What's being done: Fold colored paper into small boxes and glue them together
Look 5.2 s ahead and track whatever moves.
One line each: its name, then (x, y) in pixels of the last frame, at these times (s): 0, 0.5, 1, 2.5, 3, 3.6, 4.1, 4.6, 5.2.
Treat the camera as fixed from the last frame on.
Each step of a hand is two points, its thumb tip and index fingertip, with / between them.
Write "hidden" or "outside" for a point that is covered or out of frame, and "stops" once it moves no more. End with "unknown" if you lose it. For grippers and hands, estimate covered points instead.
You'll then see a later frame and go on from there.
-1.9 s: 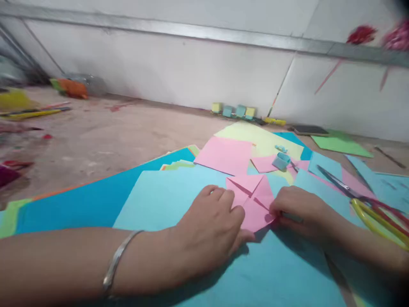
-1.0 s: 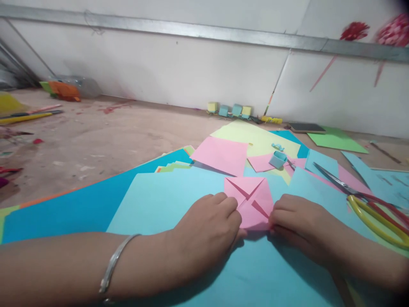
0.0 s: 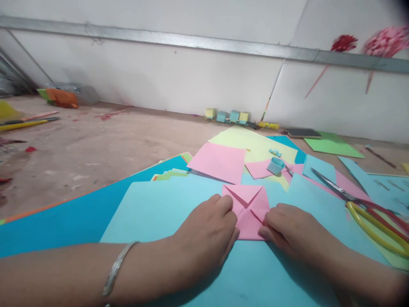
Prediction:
left hand: (237, 225)/(226, 236) (236, 226)/(227, 239) (236, 226)/(227, 236) (228, 262)/(219, 276) (227, 252)/(219, 270) (232, 234)/(238, 229) (246, 248)/(232, 245) (235, 215)/(232, 226) (233, 203)/(231, 208)
right hand: (263, 224)/(275, 237) (262, 225)/(277, 237) (262, 225)/(276, 234) (284, 272)/(301, 293) (292, 276)/(297, 291) (283, 259)/(260, 239) (276, 246)/(268, 251) (271, 222)/(270, 234) (264, 209)/(263, 214)

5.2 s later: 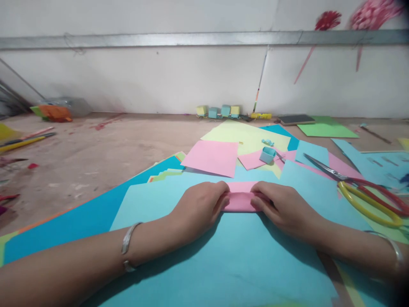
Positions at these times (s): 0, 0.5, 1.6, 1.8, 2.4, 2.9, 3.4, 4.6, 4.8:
folded pink paper: (240, 199) (240, 198) (248, 194) (245, 189) (244, 186) (243, 191) (235, 182) (258, 193) (264, 194)
left hand: (225, 195)/(224, 199) (224, 197)/(228, 189) (234, 196)/(234, 193) (235, 191)/(235, 196) (237, 194)/(240, 191) (225, 188)/(234, 178) (232, 190)/(231, 178) (251, 193)/(260, 184) (256, 196)/(262, 190)
right hand: (255, 197)/(255, 202) (254, 198)/(253, 193) (263, 198)/(264, 196) (256, 194)/(253, 185) (255, 190)/(254, 185) (261, 194)/(249, 189) (262, 199)/(242, 199) (278, 195)/(273, 198) (282, 200)/(275, 206)

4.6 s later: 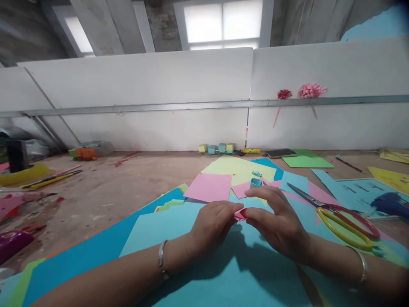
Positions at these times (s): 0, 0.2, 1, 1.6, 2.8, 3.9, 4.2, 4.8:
folded pink paper: (240, 215) (244, 216) (245, 219) (245, 220) (245, 224) (243, 244) (244, 244) (242, 219)
left hand: (236, 216)/(244, 209) (239, 218)/(246, 214) (244, 223)/(241, 227) (244, 225)/(243, 227) (240, 226)/(245, 221) (246, 225)/(241, 231) (247, 224)/(244, 223) (248, 229)/(241, 218)
right hand: (252, 215)/(247, 216) (253, 218)/(248, 222) (250, 219)/(247, 219) (249, 222)/(247, 225) (245, 229)/(244, 226) (250, 226)/(250, 236) (253, 222)/(251, 235) (256, 212)/(258, 222)

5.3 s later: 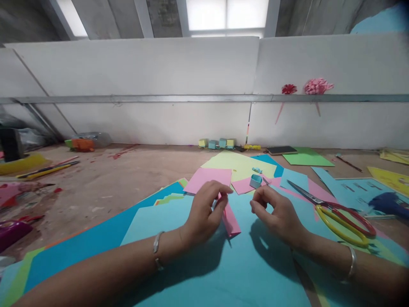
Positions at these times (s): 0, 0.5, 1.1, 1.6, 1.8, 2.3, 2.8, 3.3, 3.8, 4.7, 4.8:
folded pink paper: (229, 217) (228, 225) (235, 189) (232, 198) (235, 202) (230, 206) (237, 214) (240, 217) (245, 217) (237, 221) (236, 223)
left hand: (221, 197)/(231, 195) (222, 211)/(236, 204) (219, 195)/(223, 179) (242, 212)/(241, 210) (244, 215)/(239, 215) (239, 214)/(241, 211) (229, 221)/(231, 223) (230, 232)/(241, 232) (233, 235)/(243, 233) (236, 222)/(240, 225) (237, 224)/(240, 227)
right hand: (253, 202)/(255, 208) (240, 217)/(242, 216) (248, 201)/(247, 202) (243, 221)/(239, 214) (242, 219)/(243, 225) (247, 209)/(243, 210) (257, 209)/(250, 212) (254, 208)/(250, 212) (260, 210)/(260, 223) (254, 226)/(243, 226) (255, 228)/(243, 229)

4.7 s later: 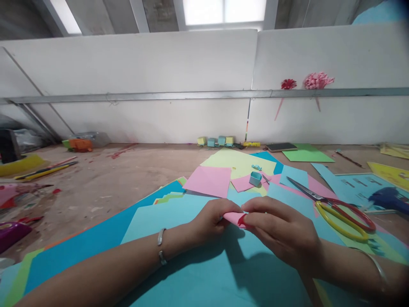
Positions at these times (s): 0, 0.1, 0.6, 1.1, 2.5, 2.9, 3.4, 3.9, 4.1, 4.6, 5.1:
folded pink paper: (236, 219) (235, 220) (240, 226) (237, 212) (244, 202) (248, 203) (246, 206) (249, 206) (250, 207) (249, 210) (248, 211)
left hand: (235, 220)/(239, 223) (237, 222)/(240, 225) (237, 229)/(242, 236) (247, 227)/(244, 236) (235, 205)/(242, 199) (236, 210)/(244, 199) (238, 211)/(246, 201) (239, 212)/(248, 204) (239, 211)/(248, 208) (241, 212)/(245, 219) (241, 212)/(247, 212)
right hand: (253, 224)/(241, 224) (254, 226)/(242, 227) (250, 225)/(245, 224) (253, 206)/(246, 196) (260, 199)/(250, 194) (268, 194)/(255, 198) (264, 200)/(258, 210) (264, 194)/(258, 196) (266, 196)/(255, 197) (264, 194)/(257, 202) (262, 200)/(258, 200)

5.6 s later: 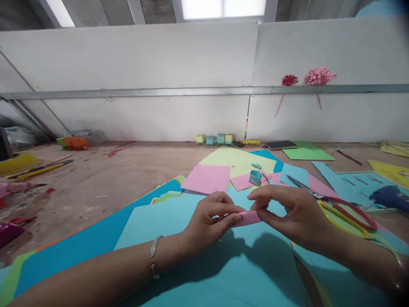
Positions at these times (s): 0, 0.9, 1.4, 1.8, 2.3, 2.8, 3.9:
folded pink paper: (246, 218) (245, 207) (244, 217) (243, 213) (242, 205) (241, 195) (250, 213)
left hand: (242, 215)/(247, 213) (235, 207)/(238, 206) (240, 215)/(243, 214) (238, 211)/(241, 213) (228, 201)/(232, 205) (225, 195)/(228, 199) (242, 215)/(248, 214)
right hand: (260, 207)/(251, 202) (261, 196)/(250, 201) (249, 209)/(250, 219) (253, 203)/(253, 210) (261, 193)/(254, 203) (255, 187)/(252, 181) (243, 217)/(246, 218)

